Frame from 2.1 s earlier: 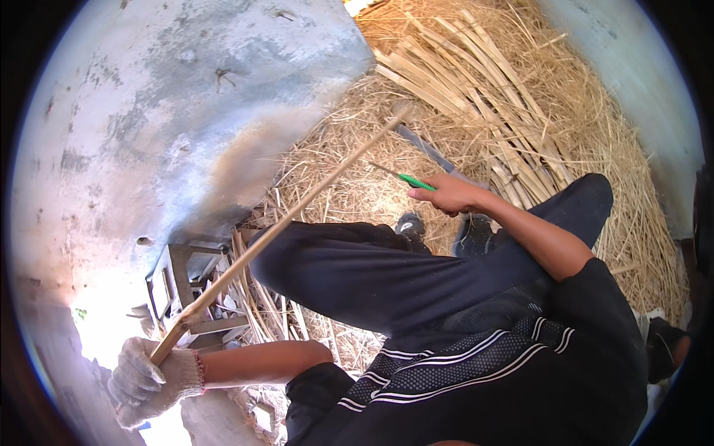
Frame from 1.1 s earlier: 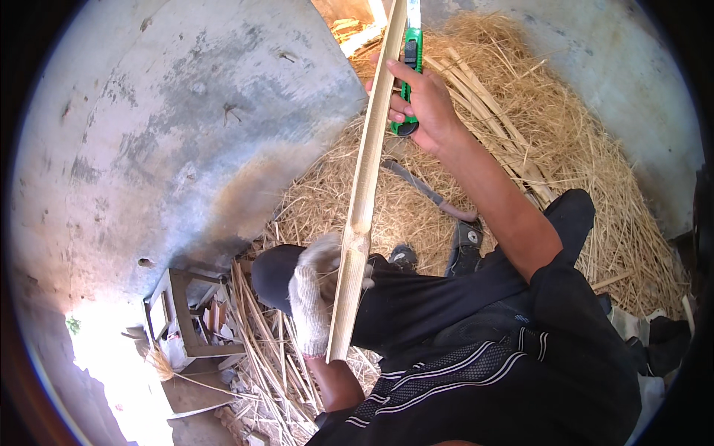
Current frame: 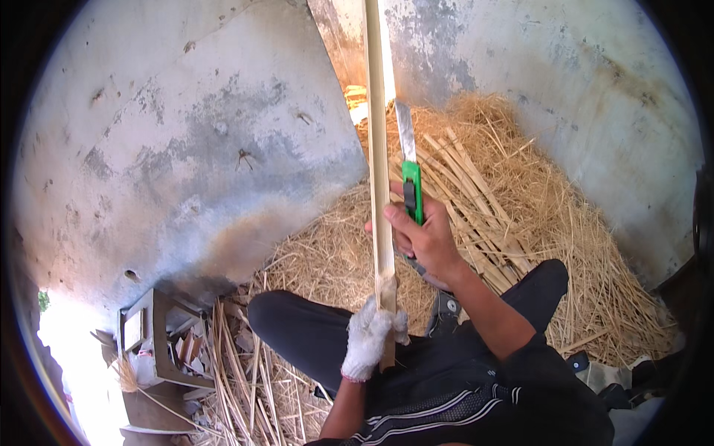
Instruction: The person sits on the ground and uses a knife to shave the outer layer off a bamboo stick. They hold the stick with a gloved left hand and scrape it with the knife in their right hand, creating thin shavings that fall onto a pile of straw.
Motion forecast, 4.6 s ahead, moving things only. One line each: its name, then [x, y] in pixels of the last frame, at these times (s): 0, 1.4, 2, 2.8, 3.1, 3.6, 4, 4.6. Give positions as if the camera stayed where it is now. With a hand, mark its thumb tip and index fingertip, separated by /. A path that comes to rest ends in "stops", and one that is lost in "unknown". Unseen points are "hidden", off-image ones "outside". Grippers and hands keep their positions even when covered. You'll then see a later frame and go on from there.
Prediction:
long split bamboo strip: [379, 173] [291, 286] [310, 288] [295, 291] [303, 292] [308, 291] [322, 280] [329, 276]
green utility knife: [412, 184] [351, 283] [353, 286] [332, 294] [332, 299] [326, 303] [330, 302] [332, 306]
left hand: [389, 310]/[394, 297] [154, 321]/[173, 250] [192, 327]/[250, 266] [185, 354]/[227, 313] [212, 346]/[256, 312] [223, 352]/[266, 321] [225, 340]/[274, 302] [233, 294]/[272, 290]
right hand: [389, 209]/[382, 189] [358, 303]/[357, 300] [364, 312]/[360, 298] [346, 314]/[352, 313] [345, 315]/[346, 312] [338, 320]/[342, 314] [343, 320]/[349, 308] [345, 327]/[344, 305]

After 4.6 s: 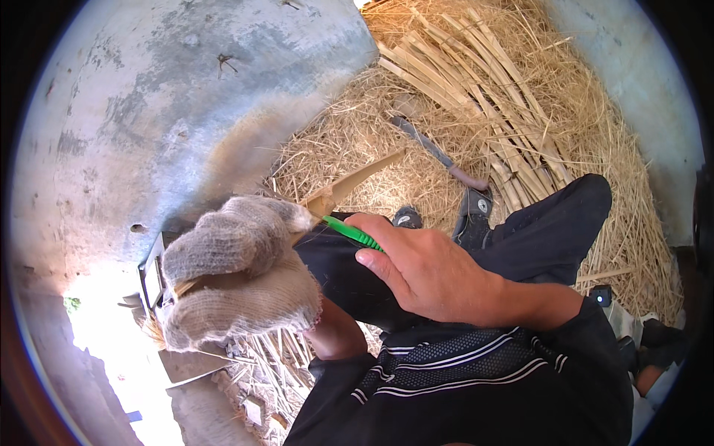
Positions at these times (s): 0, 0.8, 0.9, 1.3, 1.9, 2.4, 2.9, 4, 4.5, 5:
long split bamboo strip: [329, 196] [328, 210] [327, 211] [330, 211] [343, 194] [340, 181] [342, 206] [327, 134] [267, 95] [243, 105]
green utility knife: [344, 229] [356, 209] [352, 210] [352, 213] [409, 175] [353, 188] [350, 197] [361, 154] [361, 152] [368, 139]
left hand: [170, 272]/[240, 235] [176, 284]/[232, 305] [176, 285]/[232, 308] [193, 315]/[249, 317] [175, 267]/[234, 272] [152, 241]/[221, 228] [171, 270]/[236, 280] [151, 148]/[191, 178] [146, 83]/[177, 112] [135, 73]/[169, 88]
right hand: [364, 259]/[362, 225] [374, 231]/[383, 229] [372, 229]/[382, 228] [370, 234]/[382, 239] [417, 197]/[421, 193] [368, 207]/[376, 201] [366, 216]/[379, 212] [369, 173]/[375, 173] [373, 165]/[383, 167] [372, 152]/[379, 155]

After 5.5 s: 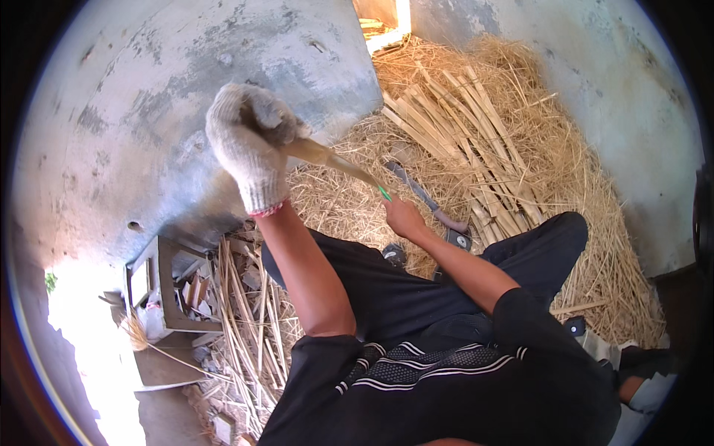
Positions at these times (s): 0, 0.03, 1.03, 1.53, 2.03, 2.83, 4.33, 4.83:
long split bamboo strip: [326, 157] [323, 159] [308, 176] [312, 174] [311, 174] [322, 189] [333, 184] [336, 183]
green utility knife: [384, 193] [384, 195] [393, 203] [388, 197] [415, 211] [354, 207] [354, 205] [367, 202]
left hand: [234, 87]/[252, 113] [232, 90]/[248, 115] [181, 151]/[211, 169] [181, 153]/[210, 175] [176, 164]/[212, 191] [202, 194]/[237, 231] [209, 161]/[242, 178] [214, 158]/[247, 178]
right hand: [383, 204]/[388, 203] [381, 204]/[386, 203] [396, 211]/[404, 222] [385, 207]/[394, 213] [417, 219]/[420, 221] [360, 223]/[371, 229] [364, 220]/[373, 222] [371, 211]/[379, 218]

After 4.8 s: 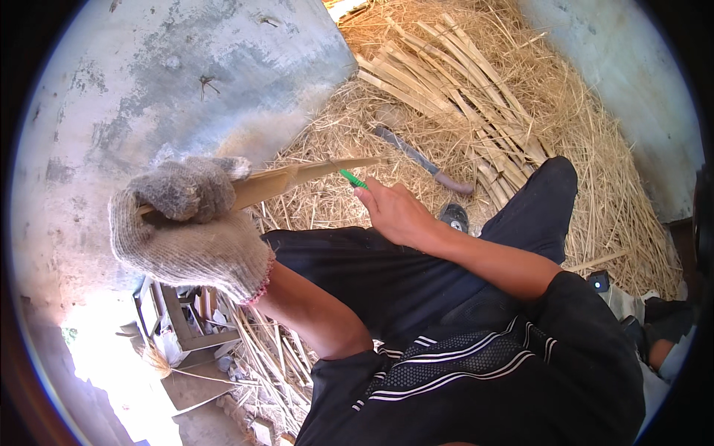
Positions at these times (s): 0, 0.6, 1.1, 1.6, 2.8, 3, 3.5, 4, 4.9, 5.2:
green utility knife: [351, 178] [348, 179] [356, 175] [338, 189] [334, 172] [353, 173] [391, 177] [434, 186] [345, 179] [346, 180]
left hand: [126, 196]/[168, 208] [126, 202]/[169, 225] [125, 199]/[169, 221] [126, 199]/[173, 226] [117, 208]/[160, 230] [121, 207]/[159, 231] [127, 189]/[165, 218] [121, 204]/[162, 232] [124, 198]/[157, 178] [129, 200]/[161, 192]
right hand: [359, 189]/[370, 194] [361, 187]/[375, 198] [363, 189]/[379, 204] [359, 198]/[373, 212] [344, 184]/[357, 192] [360, 183]/[373, 192] [391, 180]/[402, 190] [434, 197]/[441, 198] [347, 196]/[362, 206] [345, 197]/[362, 207]

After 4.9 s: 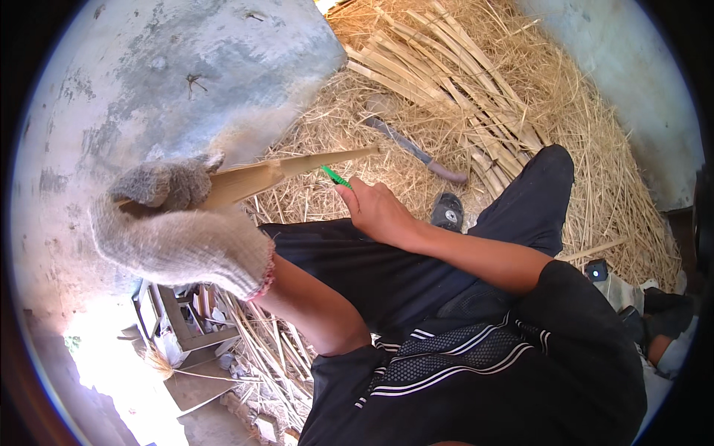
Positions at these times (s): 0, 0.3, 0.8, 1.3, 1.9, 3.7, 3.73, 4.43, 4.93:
long split bamboo strip: [278, 169] [275, 172] [280, 176] [273, 172] [271, 171] [266, 165] [266, 169] [275, 170] [293, 147]
green utility knife: [334, 175] [334, 176] [322, 176] [391, 177] [340, 174] [355, 168] [351, 170] [414, 161] [357, 155]
left hand: [108, 208]/[139, 186] [113, 209]/[143, 200] [116, 199]/[143, 181] [111, 193]/[146, 190] [102, 202]/[146, 208] [108, 195]/[144, 200] [108, 194]/[144, 200] [111, 163]/[147, 149] [110, 151]/[159, 130]
right hand: [336, 192]/[352, 202] [334, 194]/[352, 203] [339, 186]/[357, 197] [396, 186]/[402, 187] [344, 184]/[362, 196] [358, 175]/[372, 189] [355, 177]/[370, 191] [410, 168]/[413, 168] [356, 165]/[366, 171]

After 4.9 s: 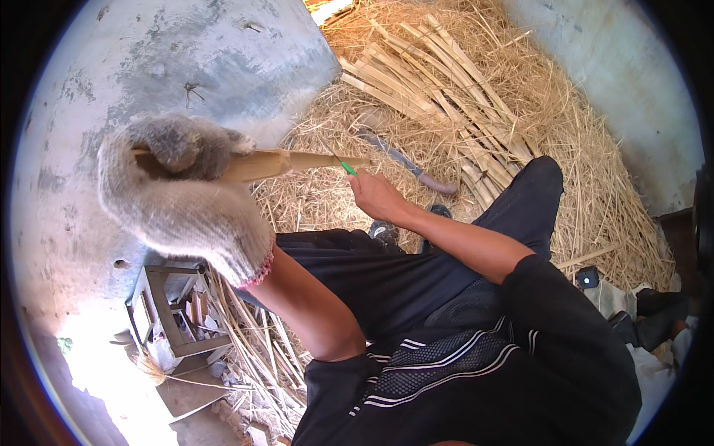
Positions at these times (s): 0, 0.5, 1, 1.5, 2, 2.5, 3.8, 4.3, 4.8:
long split bamboo strip: [284, 161] [280, 165] [279, 170] [307, 141] [271, 163] [260, 180] [276, 184] [286, 192] [297, 193]
green utility knife: [347, 167] [330, 167] [336, 178] [358, 167] [354, 169] [343, 172] [325, 193] [335, 202] [325, 210]
left hand: [114, 158]/[161, 141] [121, 165]/[148, 177] [115, 163]/[145, 174] [123, 137]/[167, 168] [103, 183]/[140, 203] [101, 218]/[118, 200] [104, 244]/[157, 263] [139, 284]/[200, 303] [177, 301]/[207, 308]
right hand: [346, 177]/[356, 182] [346, 181]/[351, 181] [349, 182]/[354, 187] [362, 175]/[368, 181] [357, 176]/[363, 180] [351, 183]/[357, 184] [338, 204]/[351, 216] [343, 214]/[356, 213] [333, 225]/[345, 224]

